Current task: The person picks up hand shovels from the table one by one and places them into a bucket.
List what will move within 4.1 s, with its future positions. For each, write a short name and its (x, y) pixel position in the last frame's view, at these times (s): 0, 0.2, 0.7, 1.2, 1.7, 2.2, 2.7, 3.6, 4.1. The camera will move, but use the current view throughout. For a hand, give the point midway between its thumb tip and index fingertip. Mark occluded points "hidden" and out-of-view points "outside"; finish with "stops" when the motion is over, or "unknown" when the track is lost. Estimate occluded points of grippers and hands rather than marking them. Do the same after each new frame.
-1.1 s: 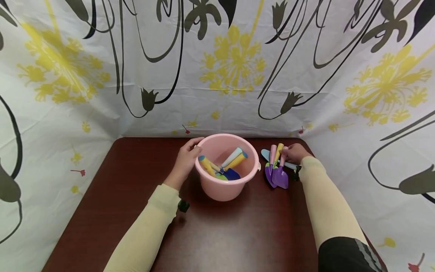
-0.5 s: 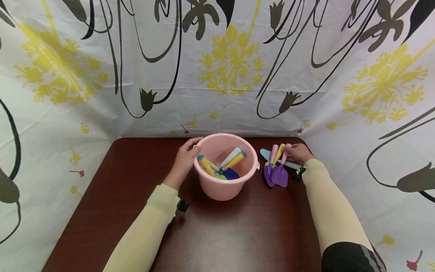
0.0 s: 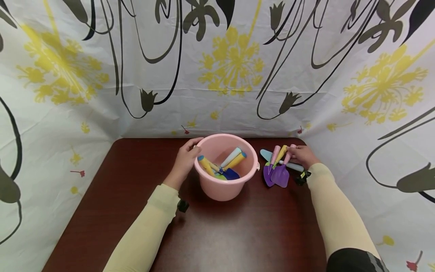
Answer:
purple square shovel with pink handle: (284, 165) (284, 166) (285, 163) (285, 161) (285, 156) (283, 151) (275, 140) (239, 130) (223, 135)
right hand: (291, 149) (292, 149) (292, 145) (293, 142) (295, 138) (292, 131) (284, 118) (243, 107) (226, 115)

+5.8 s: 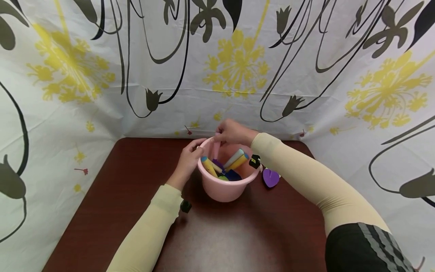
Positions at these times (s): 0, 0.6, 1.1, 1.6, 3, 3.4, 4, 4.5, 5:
purple square shovel with pink handle: (215, 156) (218, 160) (220, 160) (222, 161) (226, 160) stops
right hand: (221, 141) (226, 146) (229, 148) (230, 149) (239, 137) (263, 134) (283, 144) (280, 148) (291, 150)

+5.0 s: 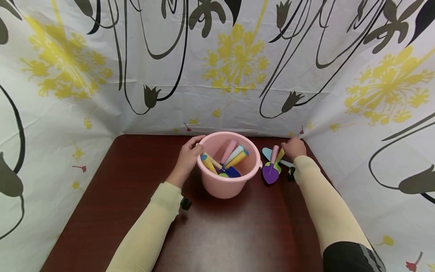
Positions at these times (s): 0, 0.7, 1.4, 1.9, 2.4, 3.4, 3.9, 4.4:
green shovel with yellow handle: (277, 162) (277, 161) (278, 161) (279, 160) (282, 158) (287, 159) (289, 156) (291, 149)
right hand: (291, 147) (289, 147) (289, 144) (290, 143) (293, 141) (301, 138) (299, 137) (301, 128)

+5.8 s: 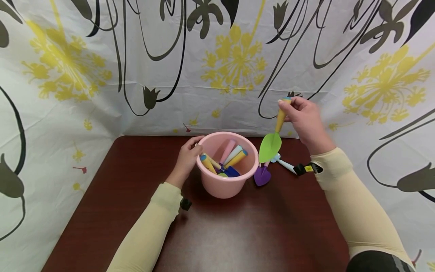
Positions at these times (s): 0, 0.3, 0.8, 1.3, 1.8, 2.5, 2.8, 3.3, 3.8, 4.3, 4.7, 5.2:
green shovel with yellow handle: (277, 132) (268, 133) (255, 139) (246, 144) (239, 149) (232, 157) (231, 160) (229, 163) (228, 165) (223, 164) stops
right hand: (283, 105) (272, 106) (256, 114) (241, 125) (231, 132) (223, 145) (221, 148) (222, 150) (221, 152) (219, 153) (219, 152) (226, 142)

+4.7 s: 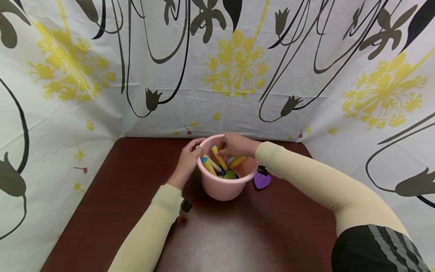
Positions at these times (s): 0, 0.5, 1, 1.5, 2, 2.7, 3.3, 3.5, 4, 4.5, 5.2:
light blue trowel: (280, 163) (280, 163) (280, 163) (280, 163) (280, 163) (282, 166) (283, 166) (283, 165) (285, 162) (289, 162) (293, 162)
right hand: (221, 154) (228, 144) (254, 132) (284, 145) (295, 159) (292, 170) (291, 173) (291, 173) (293, 165) (297, 161) (303, 156)

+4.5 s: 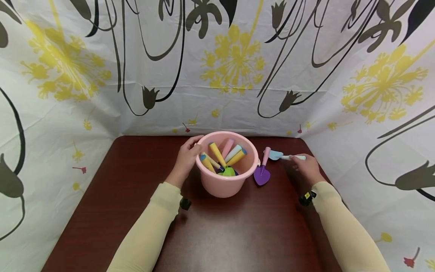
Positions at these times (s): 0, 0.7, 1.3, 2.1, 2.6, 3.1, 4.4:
light blue trowel: (285, 157) (290, 156) (293, 155) (295, 142) (291, 133) (279, 130) (255, 138)
right hand: (296, 157) (303, 152) (304, 148) (307, 132) (303, 121) (289, 114) (258, 128)

